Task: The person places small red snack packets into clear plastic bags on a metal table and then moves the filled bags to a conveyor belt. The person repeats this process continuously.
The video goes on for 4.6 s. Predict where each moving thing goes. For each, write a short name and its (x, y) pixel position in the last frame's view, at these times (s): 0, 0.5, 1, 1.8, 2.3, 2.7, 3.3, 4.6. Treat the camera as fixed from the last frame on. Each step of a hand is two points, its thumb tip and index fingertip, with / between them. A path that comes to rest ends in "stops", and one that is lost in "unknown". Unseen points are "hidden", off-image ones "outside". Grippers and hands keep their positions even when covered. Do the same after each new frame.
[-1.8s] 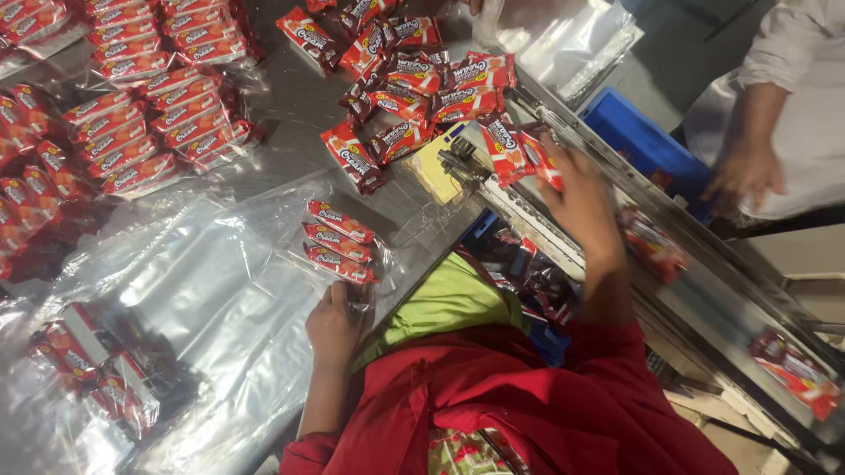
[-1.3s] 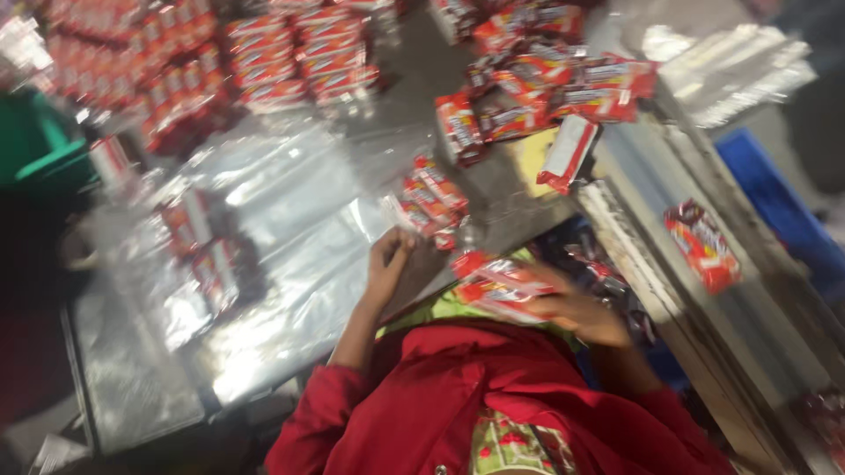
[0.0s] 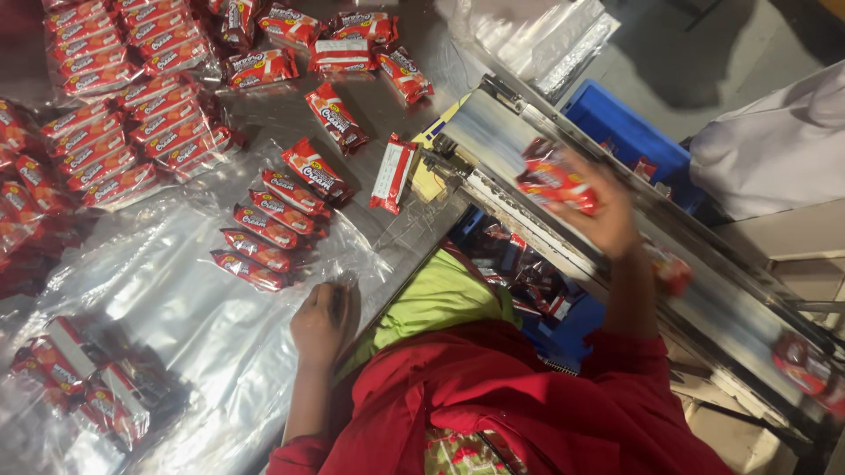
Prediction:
clear plastic bag: (291, 237) (286, 241) (294, 242) (292, 238) (268, 251) (263, 254) (144, 210) (134, 189)
bunch of red snack packets: (557, 181) (430, 309) (348, 242) (348, 239) (348, 239) (336, 214) hidden hidden
bunch of red snack packets: hidden hidden hidden (416, 251) (369, 306) (330, 269) hidden hidden
left hand: (349, 288)/(339, 291) (308, 274)/(312, 282) (372, 286)/(336, 272) (346, 291)/(334, 288) (312, 284)/(319, 286) (358, 305)/(353, 291) (345, 324)/(327, 322) (309, 288)/(295, 304)
right hand: (560, 206)/(580, 150) (469, 331)/(423, 284) (375, 277)/(371, 243) (435, 265)/(427, 245) (383, 327)/(375, 280) (365, 260)/(364, 234) (229, 209)/(222, 211) (554, 193)/(571, 145)

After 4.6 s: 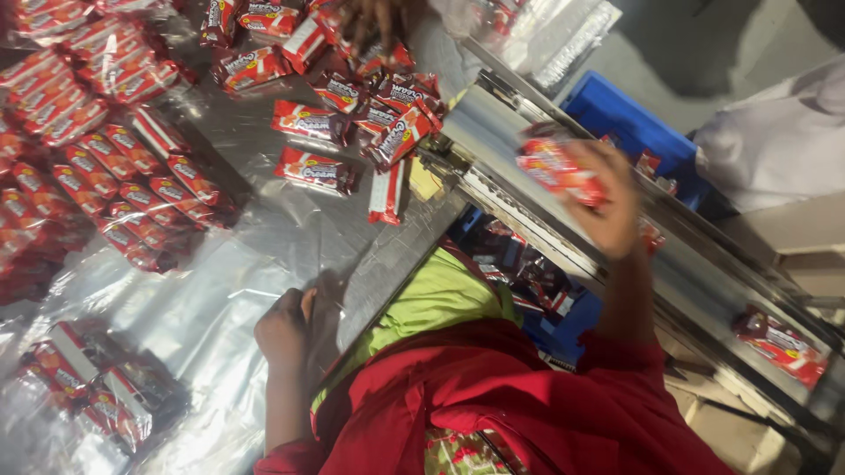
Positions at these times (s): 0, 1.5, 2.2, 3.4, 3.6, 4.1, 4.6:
clear plastic bag: (317, 264) (326, 260) (328, 255) (308, 249) (303, 255) (306, 253) (288, 248)
bunch of red snack packets: (560, 169) (297, 239) stops
bunch of red snack packets: hidden hidden (492, 141) (271, 268) stops
bunch of red snack packets: hidden hidden hidden (556, 156) (531, 169) (455, 283) (337, 266)
left hand: (314, 290)/(300, 306) (359, 290)/(345, 300) (359, 293)/(350, 292) (356, 293)/(351, 281) (354, 295)/(349, 283) (313, 293)/(316, 293) (350, 307)/(343, 301)
right hand: (554, 194)/(570, 147) (445, 199)/(458, 157) (497, 178)/(500, 113) (548, 181)/(562, 139) (542, 204)/(556, 147) (487, 309)/(452, 254) (381, 292)/(362, 260)

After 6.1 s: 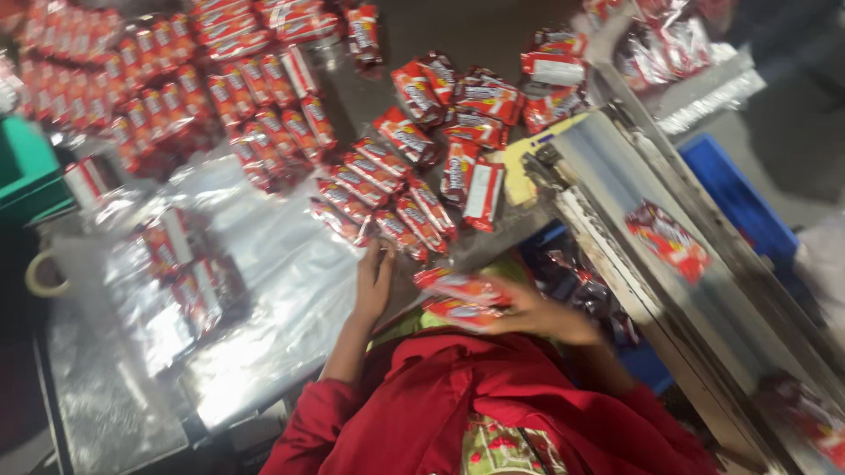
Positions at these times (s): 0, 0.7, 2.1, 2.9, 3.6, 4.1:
clear plastic bag: (383, 201) (350, 185) (384, 84) stops
bunch of red snack packets: (465, 298) (374, 211) hidden hidden hidden hidden
bunch of red snack packets: hidden hidden (636, 186) (511, 222) (411, 231) (397, 206)
left hand: (390, 254)/(392, 258) (363, 331)/(363, 309) (386, 273)/(383, 271) (408, 272)/(409, 255) (396, 290)/(385, 279) (411, 276)/(399, 265)
right hand: (492, 331)/(478, 281) (391, 248)/(387, 217) (632, 206)/(654, 164) (503, 276)/(531, 210) (421, 247)/(425, 221) (588, 194)/(633, 154)

